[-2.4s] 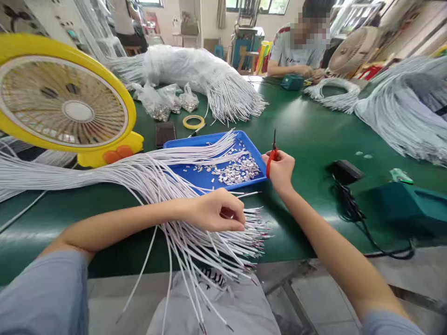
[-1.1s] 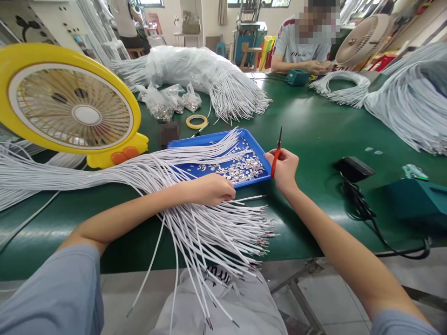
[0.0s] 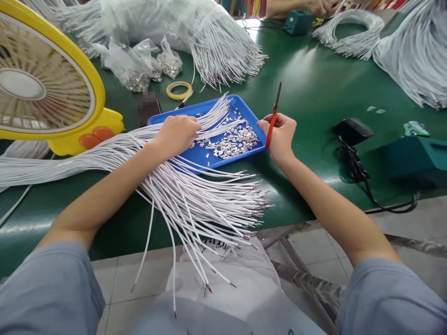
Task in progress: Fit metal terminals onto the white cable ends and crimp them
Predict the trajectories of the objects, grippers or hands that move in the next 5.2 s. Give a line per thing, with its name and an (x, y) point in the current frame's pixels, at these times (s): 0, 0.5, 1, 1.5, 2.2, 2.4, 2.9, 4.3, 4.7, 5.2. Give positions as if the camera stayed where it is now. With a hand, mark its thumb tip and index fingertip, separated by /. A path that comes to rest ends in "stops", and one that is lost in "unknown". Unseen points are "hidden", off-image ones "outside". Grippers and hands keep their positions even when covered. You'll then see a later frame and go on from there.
red-handled scissors: (274, 117) (275, 117) (270, 120) (268, 124) (259, 130) (258, 133) (254, 135) (246, 141) (246, 141) (259, 130)
white cable: (175, 140) (177, 135) (209, 168) (208, 161) (204, 160) (205, 160) (203, 158) (202, 159) stops
left hand: (197, 133)/(199, 134) (203, 128)/(203, 130) (238, 165)/(237, 169) (233, 151)/(234, 153) (232, 149)/(232, 151) (235, 148)/(234, 150) (233, 140)/(226, 144) (224, 126)/(224, 138) (221, 128)/(224, 138) (235, 147)/(227, 147)
right hand: (258, 122)/(261, 123) (257, 118)/(262, 123) (252, 123)/(254, 126) (243, 137)/(243, 137) (237, 141)/(241, 141) (235, 144)/(239, 144) (237, 144)/(238, 146) (227, 148)/(237, 147) (230, 146)/(238, 147) (241, 138)/(242, 141)

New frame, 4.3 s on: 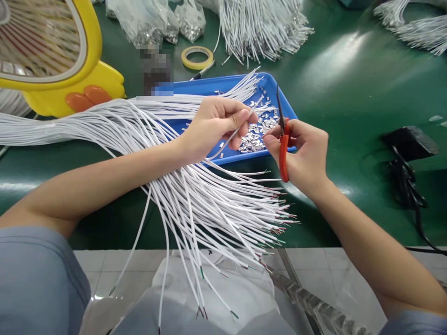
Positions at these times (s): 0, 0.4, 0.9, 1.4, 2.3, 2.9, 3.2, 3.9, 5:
red-handled scissors: (284, 135) (284, 134) (315, 121) (332, 128) (296, 135) (274, 142) (273, 144) (279, 145) (324, 130)
left hand: (261, 108)/(255, 126) (255, 110)/(254, 126) (271, 142)/(257, 139) (267, 155)/(256, 150) (268, 140)/(263, 142) (260, 134)/(263, 135) (261, 137)/(264, 137) (267, 128)/(257, 133) (280, 164)/(263, 154)
right hand: (255, 141)/(267, 142) (258, 139)/(269, 141) (279, 130)/(283, 133) (275, 143)/(288, 142) (268, 138)/(277, 138) (259, 150)/(275, 149) (255, 153)/(275, 150) (262, 149)/(292, 156) (270, 142)/(290, 146)

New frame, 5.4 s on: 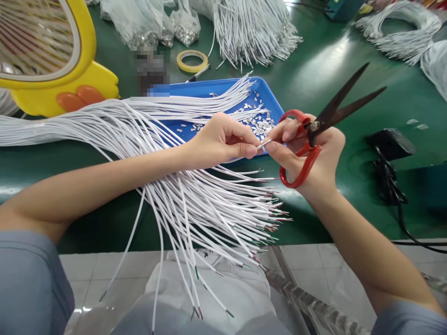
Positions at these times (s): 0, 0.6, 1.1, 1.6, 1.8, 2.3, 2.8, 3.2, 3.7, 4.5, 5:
red-handled scissors: (313, 130) (310, 132) (307, 133) (302, 113) (298, 115) (308, 110) (312, 109) (315, 111) (311, 111) (331, 112) (305, 129)
white cable: (220, 156) (218, 154) (219, 154) (210, 201) (205, 213) hidden hidden hidden hidden hidden hidden
white cable: hidden hidden hidden hidden hidden (180, 117) (178, 114) (208, 157) (206, 168) (218, 149) (217, 152)
left hand: (273, 154)/(259, 157) (266, 158)/(250, 153) (273, 159)/(257, 155) (260, 226)/(254, 236) (257, 249)/(250, 259) (198, 114)/(200, 119) (198, 112)/(196, 115) (246, 169)/(231, 173) (239, 188)/(230, 192) (251, 137)/(252, 141) (269, 146)/(253, 150)
right hand: (263, 144)/(283, 146) (266, 139)/(278, 146) (268, 141)/(283, 142) (288, 118)/(288, 113) (289, 115)/(291, 115) (289, 113)/(294, 113) (292, 112)/(295, 114) (295, 112)/(297, 115) (291, 114)/(292, 116) (284, 122)/(295, 124) (261, 138)/(272, 139)

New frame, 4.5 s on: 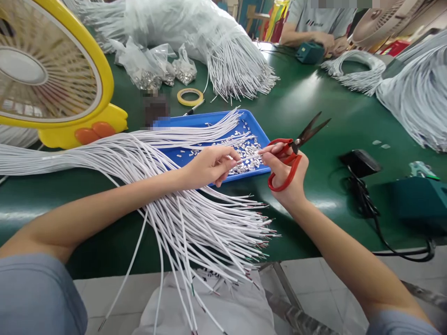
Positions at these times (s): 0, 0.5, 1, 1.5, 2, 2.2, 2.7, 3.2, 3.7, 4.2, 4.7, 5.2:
red-handled scissors: (295, 147) (277, 160) (267, 160) (275, 155) (257, 165) (252, 168) (250, 171) (252, 171) (285, 154) (272, 163) (274, 162) (270, 162)
left hand: (238, 164)/(239, 167) (250, 174)/(240, 175) (241, 165)/(238, 165) (240, 166)/(239, 169) (238, 155)/(238, 158) (238, 159)/(238, 162) (237, 162)/(239, 165) (241, 158)/(235, 161) (242, 172)/(242, 174) (243, 176)/(241, 176) (243, 176)/(238, 175) (246, 178)/(239, 176)
right hand: (262, 153)/(271, 154) (245, 166)/(253, 166) (244, 162)/(248, 166) (248, 160)/(253, 165) (236, 170)/(250, 168) (235, 175)/(250, 173) (234, 179)/(254, 178) (239, 177)/(259, 178) (254, 160)/(263, 162) (241, 173)/(254, 169) (244, 169)/(254, 169) (239, 171)/(256, 170)

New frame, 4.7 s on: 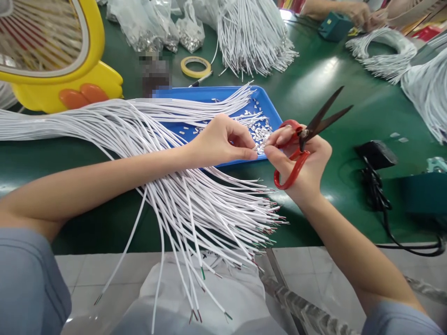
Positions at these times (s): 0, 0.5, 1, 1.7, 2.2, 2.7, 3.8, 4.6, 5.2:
red-handled scissors: (303, 139) (299, 139) (302, 137) (306, 139) (314, 134) (304, 139) (321, 119) (330, 117) (322, 120)
white cable: (220, 156) (222, 158) (222, 156) (224, 158) (223, 157) (221, 155) (206, 237) hidden hidden
left hand: (259, 156)/(252, 155) (263, 158)/(253, 156) (259, 157)/(251, 156) (255, 150)/(251, 163) (258, 152)/(254, 159) (259, 151)/(254, 153) (267, 289)/(260, 286) (197, 120)/(197, 117) (194, 128)/(197, 124)
right hand: (262, 147)/(275, 147) (257, 148)/(277, 149) (256, 150)/(274, 153) (262, 148)/(276, 149) (269, 143)/(280, 143) (261, 147)/(277, 150) (305, 113)/(307, 117) (319, 106)/(311, 114) (311, 110)/(304, 119)

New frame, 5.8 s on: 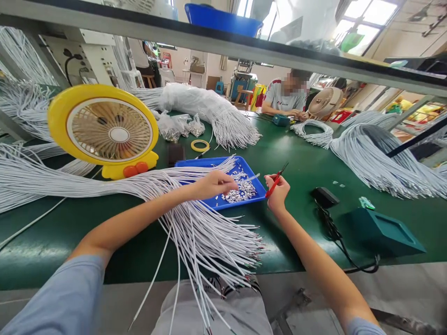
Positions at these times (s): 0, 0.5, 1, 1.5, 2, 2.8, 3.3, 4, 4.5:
red-handled scissors: (277, 180) (268, 162) (260, 163) (255, 168) (260, 161) (255, 166) (256, 166) (238, 171) (235, 173)
white cable: (217, 190) (204, 180) (212, 185) (211, 185) (210, 183) (211, 187) (212, 186) (202, 176) (204, 180)
left hand: (238, 187)/(234, 195) (232, 170)/(234, 172) (237, 176)/(235, 179) (240, 177)/(232, 178) (233, 169)/(234, 172) (236, 173)/(233, 181) (240, 178)/(234, 178) (226, 161)/(226, 167) (229, 166)/(229, 171)
right hand: (266, 175)/(267, 180) (244, 161)/(248, 162) (240, 167)/(244, 169) (234, 170)/(241, 172) (240, 165)/(246, 166) (231, 173)/(241, 169) (233, 172)/(241, 169) (229, 174)/(239, 173) (227, 179)/(239, 177)

